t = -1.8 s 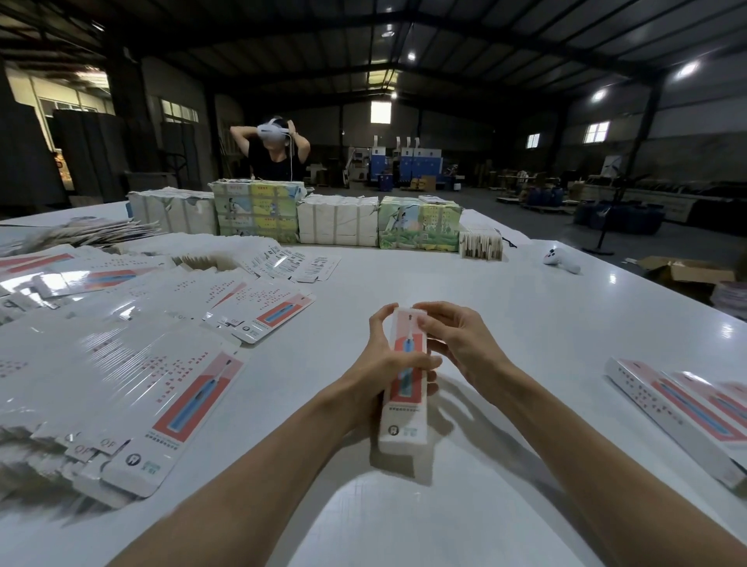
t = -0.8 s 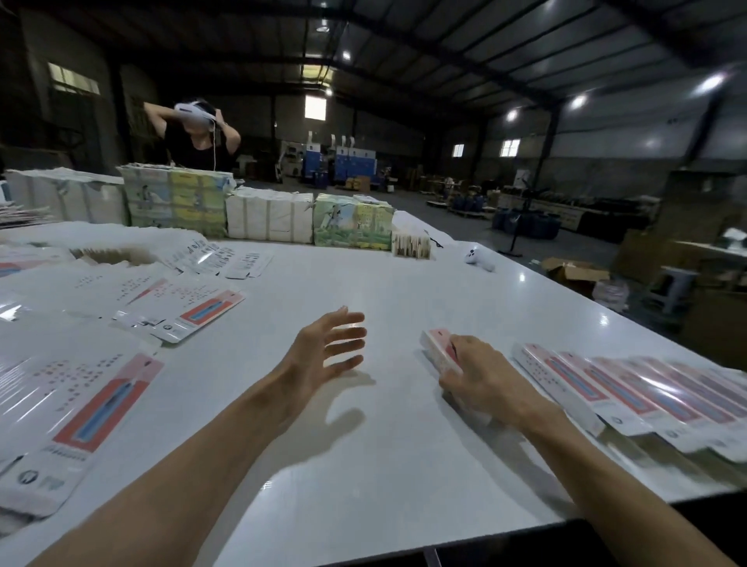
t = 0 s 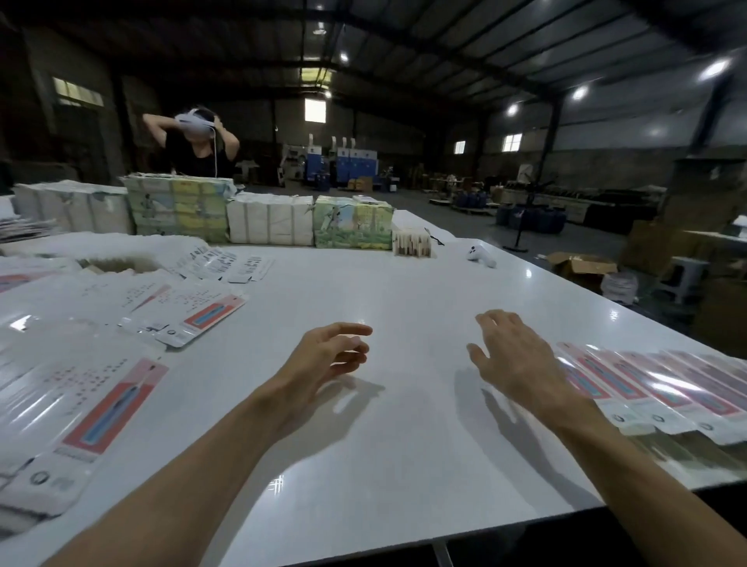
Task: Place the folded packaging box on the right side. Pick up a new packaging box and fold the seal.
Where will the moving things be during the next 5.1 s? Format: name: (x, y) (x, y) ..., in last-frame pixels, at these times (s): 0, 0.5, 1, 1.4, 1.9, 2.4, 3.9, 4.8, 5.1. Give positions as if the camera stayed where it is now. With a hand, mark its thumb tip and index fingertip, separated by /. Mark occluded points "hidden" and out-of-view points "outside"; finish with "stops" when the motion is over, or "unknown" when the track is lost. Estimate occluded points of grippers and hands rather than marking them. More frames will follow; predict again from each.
white and red toothbrush box: (93, 423) (93, 423) (105, 429) (100, 404) (328, 327) (348, 361) (348, 357) (345, 371) (347, 375)
left hand: (357, 342)/(371, 335) (309, 332)/(306, 323) (149, 422)/(106, 371) (140, 391)/(98, 352) (328, 306)/(340, 312) (330, 306)/(363, 328) (336, 309)/(331, 303) (379, 348)/(345, 304) (386, 355)/(360, 311)
right hand: (471, 337)/(478, 312) (373, 342)/(365, 327) (371, 339)/(360, 326) (366, 347)/(352, 327) (376, 333)/(366, 319) (366, 302)/(364, 288) (359, 304)/(367, 286) (361, 309)/(358, 304) (380, 311)/(373, 303)

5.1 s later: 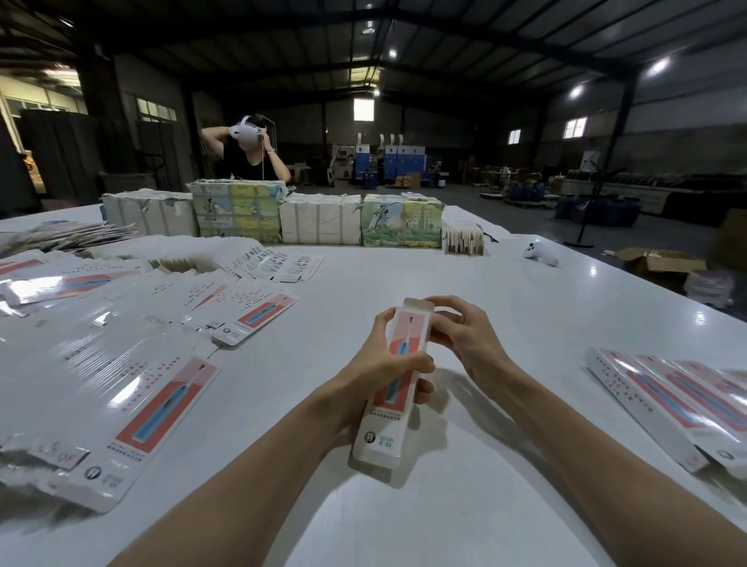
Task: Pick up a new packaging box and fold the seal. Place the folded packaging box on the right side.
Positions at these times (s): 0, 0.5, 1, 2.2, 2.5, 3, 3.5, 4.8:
white and red toothbrush box: (394, 383) (394, 390) (397, 388) (405, 378) (397, 351) (461, 341) (627, 405) (641, 399)
left hand: (436, 363)/(408, 314) (439, 368)/(415, 316) (440, 372)/(413, 302) (430, 334)/(394, 302) (375, 298)/(389, 311) (394, 305)/(392, 314) (422, 346)/(433, 340) (202, 392)/(163, 356)
right hand: (429, 314)/(422, 306) (429, 301)/(426, 310) (433, 310)/(426, 312) (420, 308)/(416, 301) (381, 339)/(390, 319) (457, 347)/(453, 317) (602, 386)/(593, 354) (430, 358)/(418, 350)

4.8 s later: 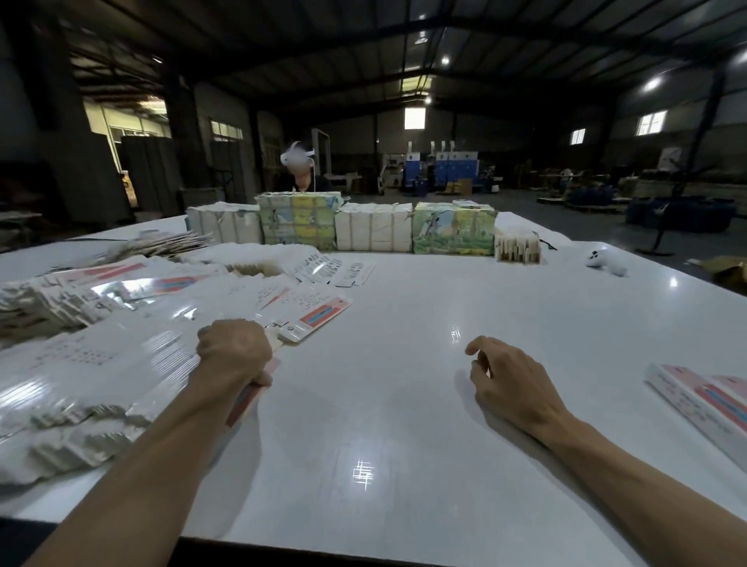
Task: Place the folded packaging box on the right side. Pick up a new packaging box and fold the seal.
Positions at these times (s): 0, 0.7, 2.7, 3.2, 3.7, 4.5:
white and red toothbrush box: (243, 400) (410, 358) (425, 365) (432, 370) (424, 377) (422, 384)
left hand: (272, 381)/(241, 347) (412, 315)/(410, 331) unknown
right hand: (481, 363)/(469, 354) (494, 354)/(479, 351) (440, 311)/(450, 298) (444, 318)/(443, 314) (461, 305)/(454, 306) (459, 313)/(455, 317)

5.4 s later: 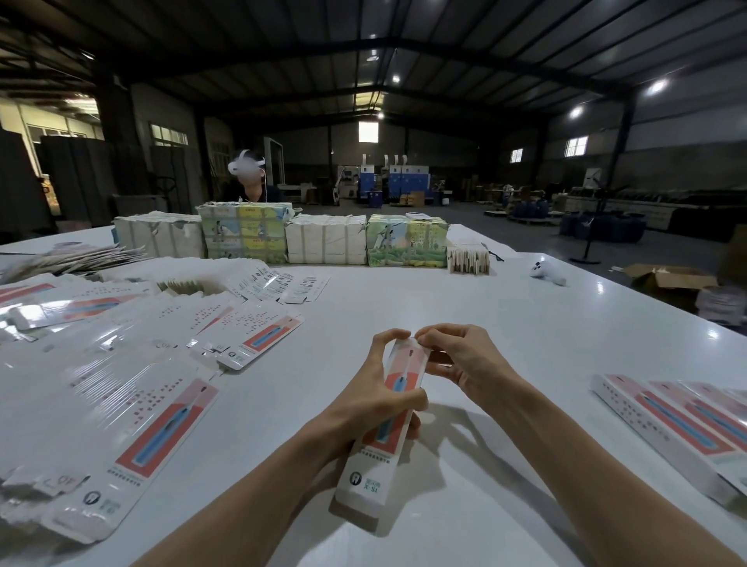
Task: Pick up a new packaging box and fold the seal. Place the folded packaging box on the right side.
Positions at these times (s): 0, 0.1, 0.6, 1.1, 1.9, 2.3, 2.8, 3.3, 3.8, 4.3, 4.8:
white and red toothbrush box: (384, 423) (384, 425) (374, 420) (357, 420) (371, 390) (496, 391) (687, 445) (653, 429) stops
left hand: (430, 398)/(410, 332) (429, 398)/(409, 336) (421, 388)/(398, 333) (420, 385)/(389, 334) (347, 316)/(373, 325) (379, 331)/(396, 340) (407, 366)/(423, 362) (386, 384)/(408, 391) (220, 386)/(198, 365) (183, 418)/(135, 376) (182, 401)/(148, 373)
right hand: (422, 337)/(416, 342) (421, 340)/(415, 343) (413, 336)/(406, 338) (411, 339)/(405, 344) (365, 381)/(376, 337) (497, 390)/(501, 359) (643, 434)/(646, 392) (433, 346)/(436, 346) (422, 363)/(412, 355) (426, 364)/(414, 356) (422, 367)/(411, 364)

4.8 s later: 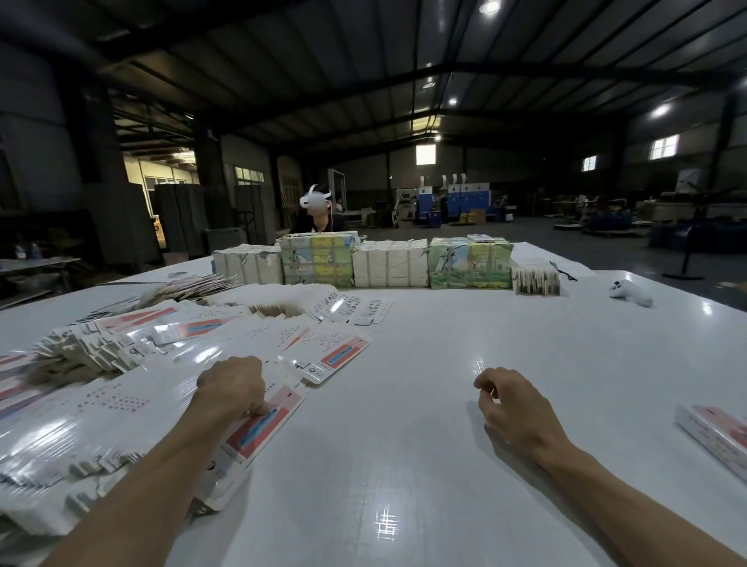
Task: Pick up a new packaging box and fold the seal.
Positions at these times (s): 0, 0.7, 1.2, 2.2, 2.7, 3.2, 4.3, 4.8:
white and red toothbrush box: (250, 435) (390, 373) (456, 414) (452, 417) (449, 407) (451, 413) (451, 438) (446, 439)
left hand: (275, 409)/(250, 383) (390, 344)/(396, 354) (455, 376)/(468, 391) (455, 360)/(484, 397) (433, 362)/(470, 381) (440, 357)/(446, 344) (495, 428)/(465, 363) (488, 428)/(460, 360)
right hand: (489, 389)/(478, 386) (485, 373)/(474, 367) (469, 362)/(464, 351) (482, 346)/(471, 356) (469, 362)/(475, 342) (466, 363)/(470, 344) (486, 358)/(472, 357) (482, 351)/(468, 357)

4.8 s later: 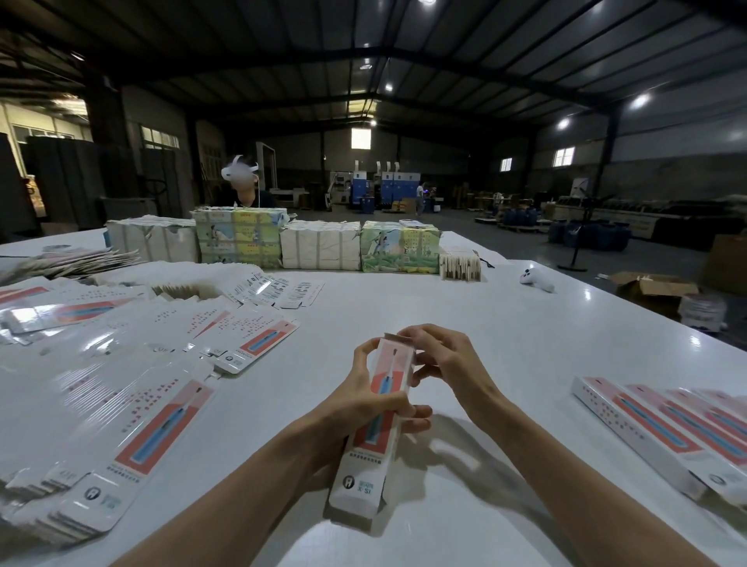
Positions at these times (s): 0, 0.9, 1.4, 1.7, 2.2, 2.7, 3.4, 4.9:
white and red toothbrush box: (375, 424) (377, 432) (377, 434) (375, 435) (375, 436) (372, 439) (370, 439) (390, 397)
left hand: (416, 409)/(391, 343) (424, 416)/(403, 338) (424, 413)/(409, 344) (421, 412)/(409, 344) (422, 414)/(411, 349) (420, 399)/(395, 348) (418, 401)/(392, 350) (344, 327)/(381, 348)
right hand: (413, 333)/(399, 339) (419, 347)/(408, 348) (418, 348)/(407, 349) (422, 350)/(410, 351) (421, 353)/(410, 356) (418, 358)/(405, 358) (419, 359)/(407, 362) (363, 400)/(378, 369)

